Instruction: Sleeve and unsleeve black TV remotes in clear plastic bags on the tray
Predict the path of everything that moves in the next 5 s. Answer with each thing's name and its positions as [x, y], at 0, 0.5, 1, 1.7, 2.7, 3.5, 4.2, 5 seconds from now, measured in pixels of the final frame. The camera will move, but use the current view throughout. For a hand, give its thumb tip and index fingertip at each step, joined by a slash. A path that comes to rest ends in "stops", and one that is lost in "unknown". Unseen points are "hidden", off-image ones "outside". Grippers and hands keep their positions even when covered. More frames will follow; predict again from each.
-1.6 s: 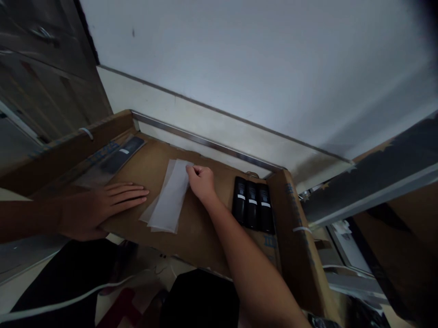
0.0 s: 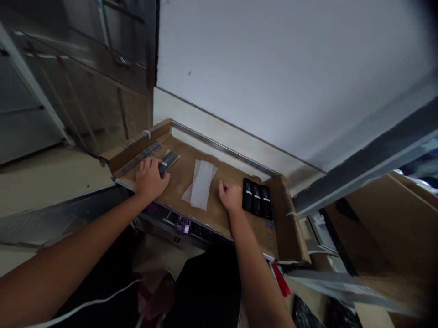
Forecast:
black TV remote: [166, 162] [169, 160] [172, 167] [211, 189] [245, 224] [247, 204] [245, 199] [239, 180]
clear plastic sleeve: [162, 168] [167, 164] [167, 171] [202, 209] [245, 249] [274, 205] [178, 169] [168, 189]
left hand: [165, 172]/[163, 164] [170, 174]/[167, 162] [170, 174]/[163, 163] [208, 207]/[206, 193] [250, 193]/[236, 208] [292, 176]/[271, 189] [173, 134]/[174, 145] [175, 156]/[170, 163]
right hand: [221, 183]/[221, 194] [232, 211]/[225, 221] [233, 206]/[226, 213] [221, 207]/[217, 197] [232, 231]/[227, 217] [226, 218]/[230, 217] [234, 208]/[238, 208] [238, 190]/[242, 180]

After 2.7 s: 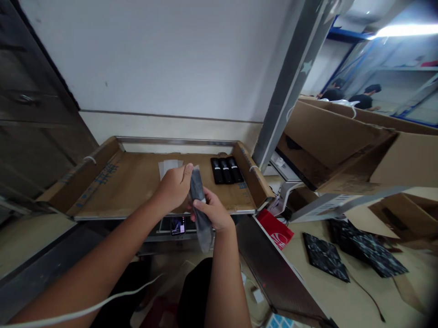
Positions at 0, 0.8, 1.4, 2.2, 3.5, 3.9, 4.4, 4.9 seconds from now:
black TV remote: [197, 190] [203, 175] [208, 174] [202, 162] [206, 166] [208, 171] stops
clear plastic sleeve: [201, 210] [203, 162] [133, 177] [133, 200] [133, 200] [134, 199] [132, 203] [136, 198]
left hand: [193, 164]/[191, 183] [203, 132]/[203, 151] [113, 146]/[119, 157] [129, 167]/[128, 176] [127, 166]/[127, 175] [127, 166]/[127, 175] [135, 171]/[132, 172] [127, 175]/[127, 172]
right hand: [193, 202]/[192, 195] [191, 196]/[199, 195] [203, 187]/[208, 185] [204, 171]/[205, 161] [208, 172]/[206, 171] [210, 180]/[206, 181] [154, 219]/[162, 236] [142, 221]/[137, 221]

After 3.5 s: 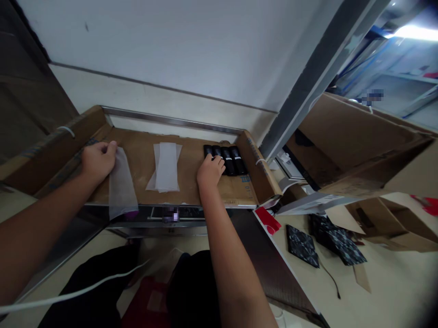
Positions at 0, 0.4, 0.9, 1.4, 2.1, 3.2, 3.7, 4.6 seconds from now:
clear plastic sleeve: [122, 184] [122, 184] [120, 188] [126, 183] [123, 187] [151, 178] [162, 202] [172, 203]
left hand: [115, 144]/[114, 155] [115, 144]/[114, 155] [124, 151]/[121, 152] [115, 155]/[114, 151] [118, 148]/[116, 152] [113, 144]/[114, 151] [114, 145]/[115, 150] [122, 151]/[121, 155]
right hand: [209, 161]/[207, 159] [213, 170]/[208, 171] [147, 210]/[156, 229] [132, 210]/[125, 210] unknown

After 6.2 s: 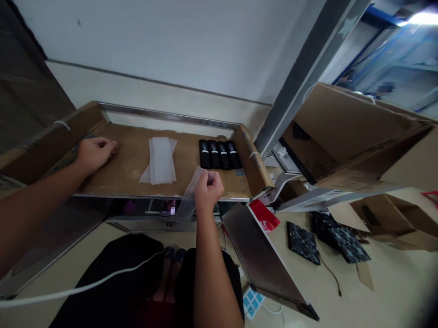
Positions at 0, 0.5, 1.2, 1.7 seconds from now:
clear plastic sleeve: [190, 198] [196, 200] [207, 208] [218, 205]
left hand: [117, 145]/[117, 148] [150, 186]/[153, 186] [215, 215]/[217, 215] [217, 212]/[219, 210]
right hand: [206, 171]/[203, 178] [203, 172]/[204, 182] [207, 203]/[205, 198] [226, 202]/[223, 195]

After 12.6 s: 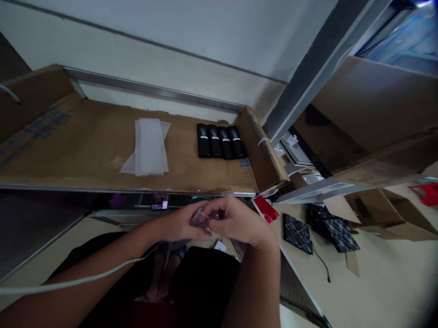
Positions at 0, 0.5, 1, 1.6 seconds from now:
clear plastic sleeve: [192, 228] [185, 238] [185, 230] [201, 223]
left hand: [215, 239]/[222, 215] [210, 228]/[216, 218] [210, 235]/[206, 223] [207, 236]/[210, 229]
right hand: [211, 226]/[197, 225] [207, 214]/[196, 219] [206, 209]/[193, 204] unknown

